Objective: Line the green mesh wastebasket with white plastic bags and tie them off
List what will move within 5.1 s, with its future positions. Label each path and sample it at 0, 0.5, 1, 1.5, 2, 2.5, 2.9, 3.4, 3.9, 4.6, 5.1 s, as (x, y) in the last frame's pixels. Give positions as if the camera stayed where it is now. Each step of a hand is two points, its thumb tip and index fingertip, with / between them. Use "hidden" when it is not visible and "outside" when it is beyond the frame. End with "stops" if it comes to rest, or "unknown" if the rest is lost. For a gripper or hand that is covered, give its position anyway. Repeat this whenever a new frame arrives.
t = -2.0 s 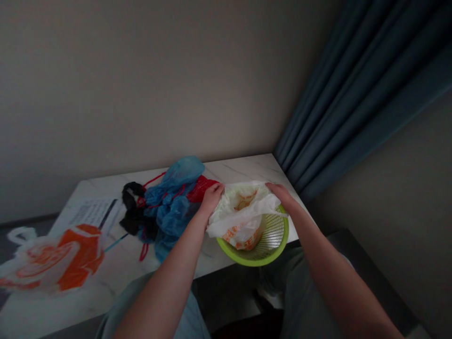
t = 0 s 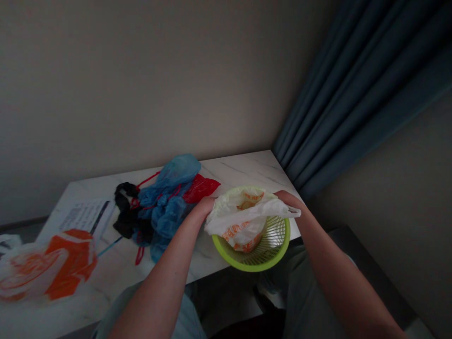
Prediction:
green mesh wastebasket: (251, 237) (251, 237) (251, 237) (251, 237) (251, 237) (251, 237) (251, 237) (252, 220) (246, 222) stops
white plastic bag with orange lettering: (243, 218) (246, 218) (248, 225) (251, 223) (250, 213) (249, 212) (252, 215) (249, 216) (244, 219) stops
right hand: (271, 208)/(272, 208) (282, 206)/(279, 197) (288, 222)/(278, 215) (293, 231)/(288, 232) (280, 239)/(275, 240) (280, 234)/(274, 232) (299, 197)/(296, 197) (271, 187)/(264, 195) (262, 188)/(258, 198) (268, 192)/(269, 191) (268, 188)/(265, 186)

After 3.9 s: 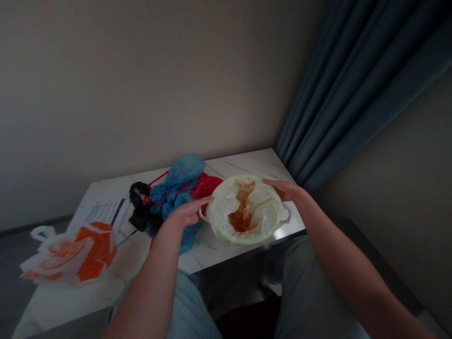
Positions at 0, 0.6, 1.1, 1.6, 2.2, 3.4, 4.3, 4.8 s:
right hand: (262, 182)/(258, 192) (268, 186)/(269, 186) (268, 182)/(265, 181) (280, 175)/(278, 178) (283, 204)/(284, 204) (276, 194)/(278, 196) (287, 196)/(283, 195) (281, 211)/(276, 209)

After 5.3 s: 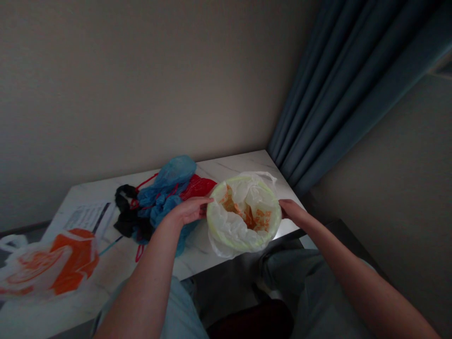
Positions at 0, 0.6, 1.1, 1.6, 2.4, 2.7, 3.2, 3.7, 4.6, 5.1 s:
green mesh wastebasket: (244, 215) (247, 214) (249, 213) (249, 216) (240, 215) (238, 213) (240, 209) (241, 203) (234, 203) (222, 204)
white plastic bag with orange lettering: (244, 213) (247, 212) (249, 212) (247, 213) (238, 213) (237, 210) (239, 207) (241, 200) (236, 200) (229, 203)
left hand: (215, 202)/(216, 202) (216, 204)/(216, 205) (219, 195)/(222, 197) (217, 196)/(216, 200) (207, 191)/(207, 193) (201, 189)/(202, 190) (208, 191)/(207, 191) (212, 204)/(212, 206) (208, 198)/(201, 192) (210, 211)/(201, 221)
right hand: (274, 204)/(276, 210) (276, 193)/(278, 197) (268, 180)/(268, 186) (260, 183)/(262, 185) (254, 181)/(260, 185) (254, 173)/(255, 180) (259, 167)/(255, 164) (259, 172)/(266, 162) (252, 176)/(265, 161) unknown

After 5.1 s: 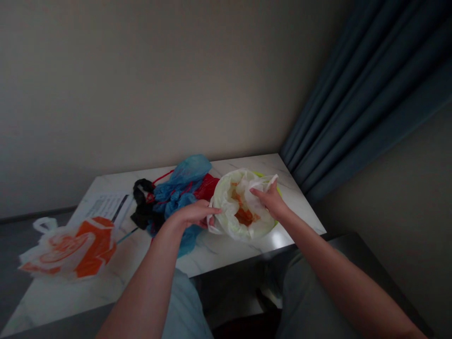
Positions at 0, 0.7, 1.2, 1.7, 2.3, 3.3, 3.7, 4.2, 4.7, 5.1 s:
white plastic bag with orange lettering: (244, 204) (240, 196) (239, 192) (236, 198) (240, 205) (239, 213) stops
left hand: (225, 211)/(216, 220) (200, 184)/(193, 189) (180, 170)/(180, 165) (184, 175)/(172, 163) (226, 183)/(230, 191) (235, 189)/(229, 185) (233, 187)/(231, 189) (231, 192)/(235, 188) (224, 191)/(229, 187) (226, 195)/(231, 194)

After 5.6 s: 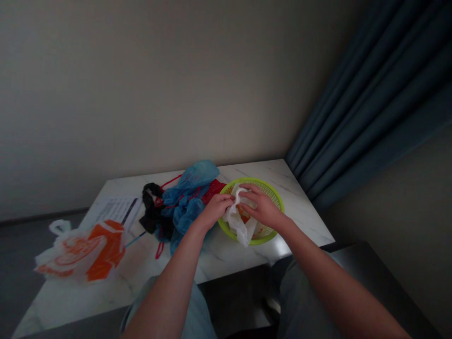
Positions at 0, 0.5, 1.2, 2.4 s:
white plastic bag with orange lettering: (244, 218) (245, 216) (246, 202) (248, 216)
left hand: (235, 204)/(239, 207) (239, 201)/(240, 202) (215, 184)/(216, 187) (251, 205)/(247, 193)
right hand: (242, 206)/(236, 197) (244, 201)/(243, 206) unknown

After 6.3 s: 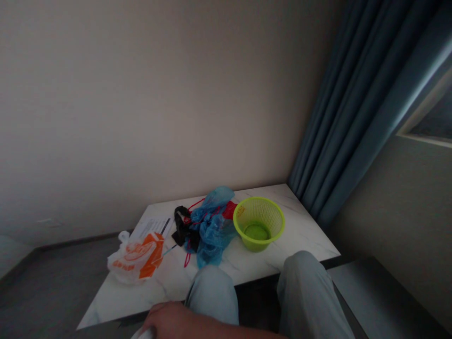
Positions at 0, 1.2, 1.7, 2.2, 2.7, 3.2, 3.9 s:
white plastic bag with orange logo: (145, 334) (162, 325) (165, 292) (190, 240) (255, 217) (266, 222) (259, 224)
right hand: outside (163, 310)/(159, 323) (209, 246)/(203, 224) (247, 270)/(234, 223) (305, 203)/(301, 190) (302, 210)/(304, 207) (279, 217)/(278, 213)

